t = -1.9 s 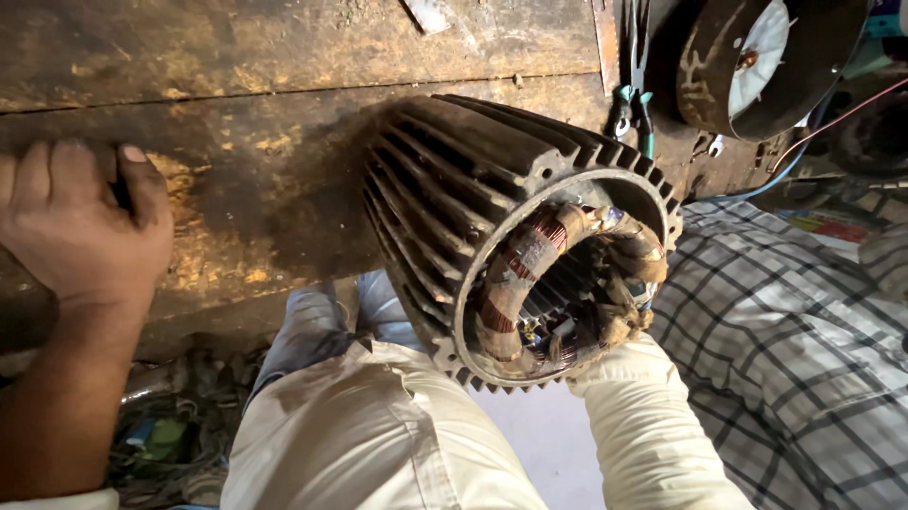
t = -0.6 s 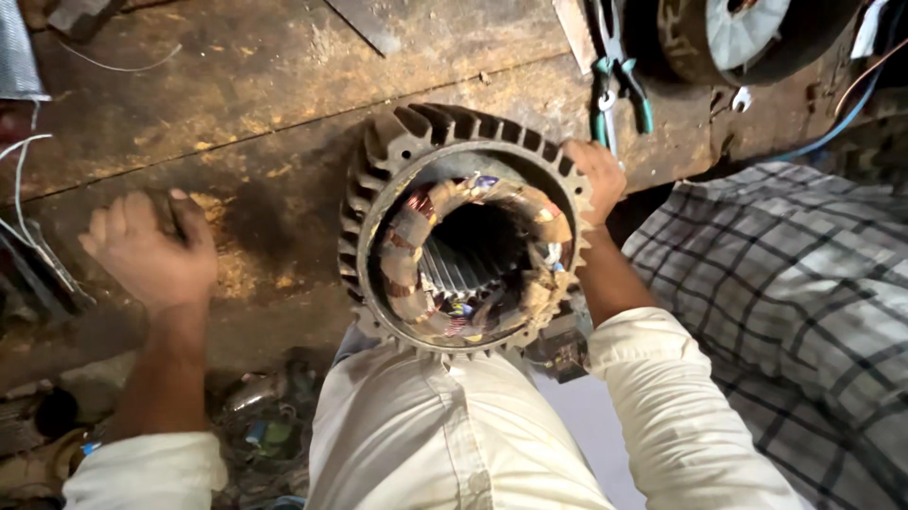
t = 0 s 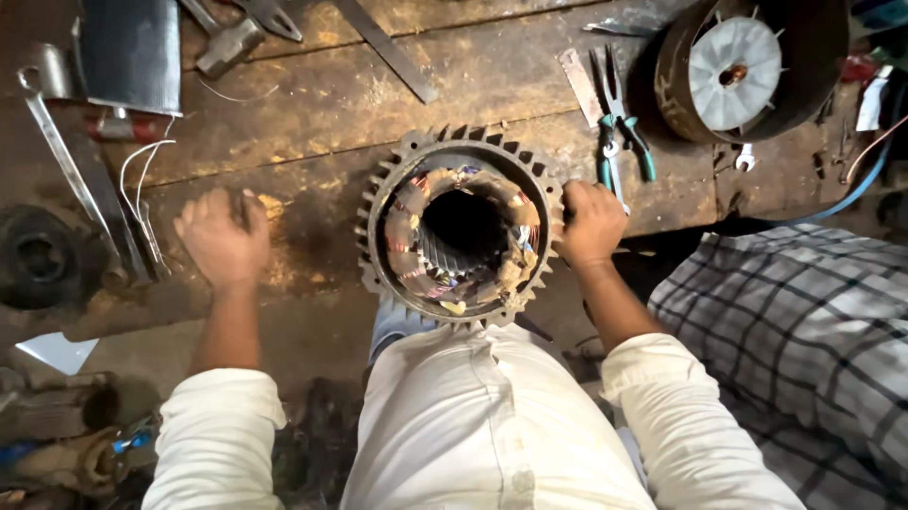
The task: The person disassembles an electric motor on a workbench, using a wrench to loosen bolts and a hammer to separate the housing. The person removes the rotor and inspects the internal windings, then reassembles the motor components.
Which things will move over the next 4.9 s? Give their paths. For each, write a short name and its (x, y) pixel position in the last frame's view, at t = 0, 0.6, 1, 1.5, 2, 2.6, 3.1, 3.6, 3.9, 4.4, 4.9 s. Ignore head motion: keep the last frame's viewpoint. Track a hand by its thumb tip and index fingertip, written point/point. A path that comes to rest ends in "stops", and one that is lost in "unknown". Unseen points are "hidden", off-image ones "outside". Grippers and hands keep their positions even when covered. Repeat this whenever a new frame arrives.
left hand: (249, 187)/(236, 202) (248, 196)/(233, 206) (248, 197)/(235, 213) (251, 177)/(236, 198) (343, 242)/(321, 214) (454, 283)/(452, 264) (444, 319)/(441, 305) (422, 323)/(458, 297) (433, 325)/(444, 303) (503, 321)/(521, 283) (443, 372)/(449, 350)
right hand: (561, 202)/(569, 196) (554, 203)/(570, 208) (559, 207)/(570, 200) (558, 197)/(568, 184) (550, 185)/(563, 186) (549, 181)/(563, 189) (549, 179)/(562, 189) (552, 180)/(566, 188) (552, 181)/(566, 189) (554, 185)/(567, 190) (555, 191)/(567, 199)

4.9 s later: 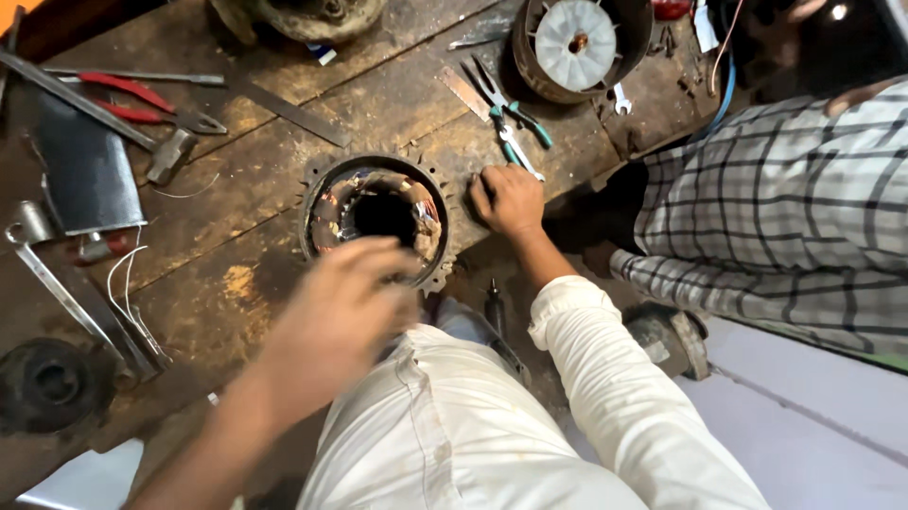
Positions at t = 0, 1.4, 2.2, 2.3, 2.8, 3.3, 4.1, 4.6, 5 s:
left hand: (397, 327)/(397, 309) (277, 289)/(270, 266) (302, 261)/(278, 219) (298, 239)/(289, 203) (307, 181)/(328, 169) (277, 201)/(291, 203) (399, 287)/(384, 233) (378, 267)/(374, 249) (353, 255)/(359, 248)

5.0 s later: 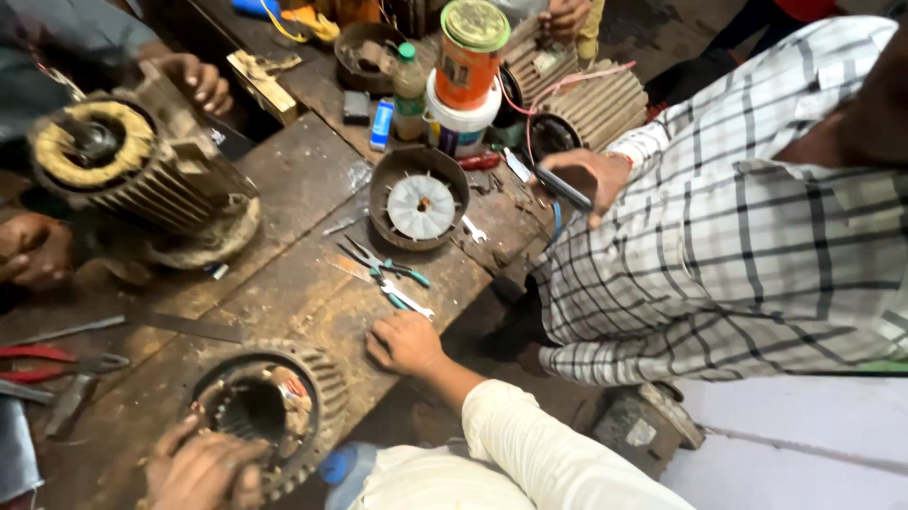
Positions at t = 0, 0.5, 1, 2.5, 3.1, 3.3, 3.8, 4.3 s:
left hand: (253, 455)/(258, 445) (264, 445)/(261, 438) (260, 448)/(259, 444) (255, 464)/(259, 459) (270, 453)/(257, 434) (251, 433)/(239, 423) (298, 485)/(271, 477) (279, 442)/(251, 411)

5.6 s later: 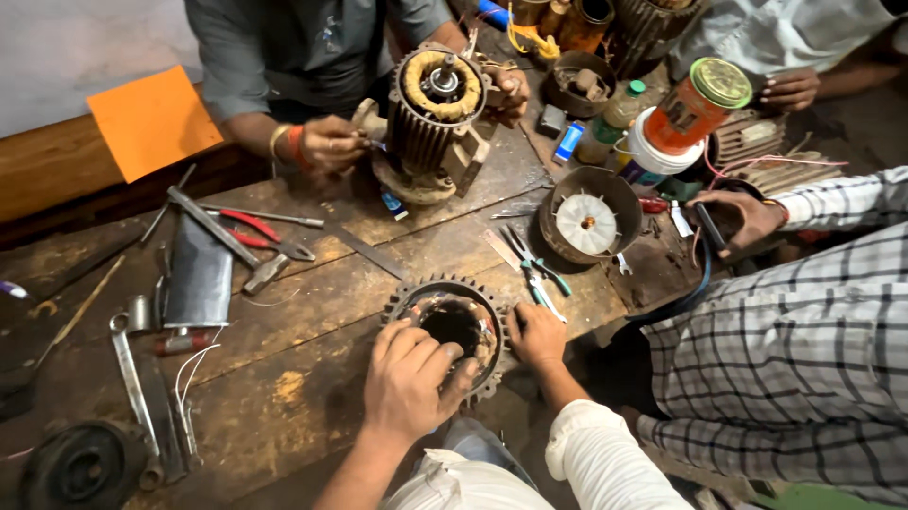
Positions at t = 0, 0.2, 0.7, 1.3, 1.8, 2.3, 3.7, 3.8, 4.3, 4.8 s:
left hand: (474, 362)/(456, 351) (468, 364)/(451, 354) (447, 386)/(432, 346) (326, 376)/(289, 365) (327, 373)/(291, 364) (325, 377)/(286, 355) stops

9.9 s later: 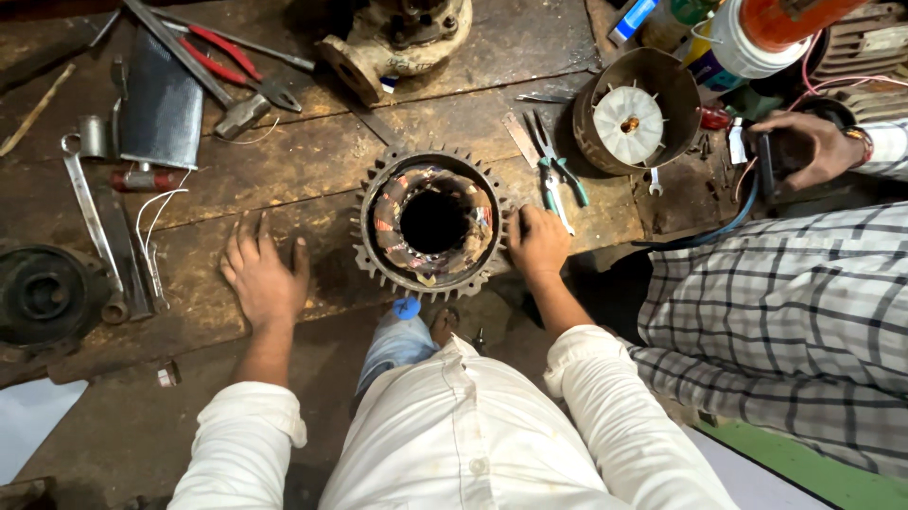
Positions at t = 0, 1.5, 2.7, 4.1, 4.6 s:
finned motor housing with copper windings: (430, 221) (418, 176) (380, 169) (493, 257) (406, 205)
left hand: (304, 232)/(261, 199) (475, 213)/(441, 211) (301, 86)/(310, 131) (436, 206)/(432, 236) (365, 204)/(383, 156)
right hand: (508, 208)/(521, 213) (499, 196)/(506, 155) (467, 167)/(442, 179) (579, 262)/(562, 264) (389, 264)/(433, 228)

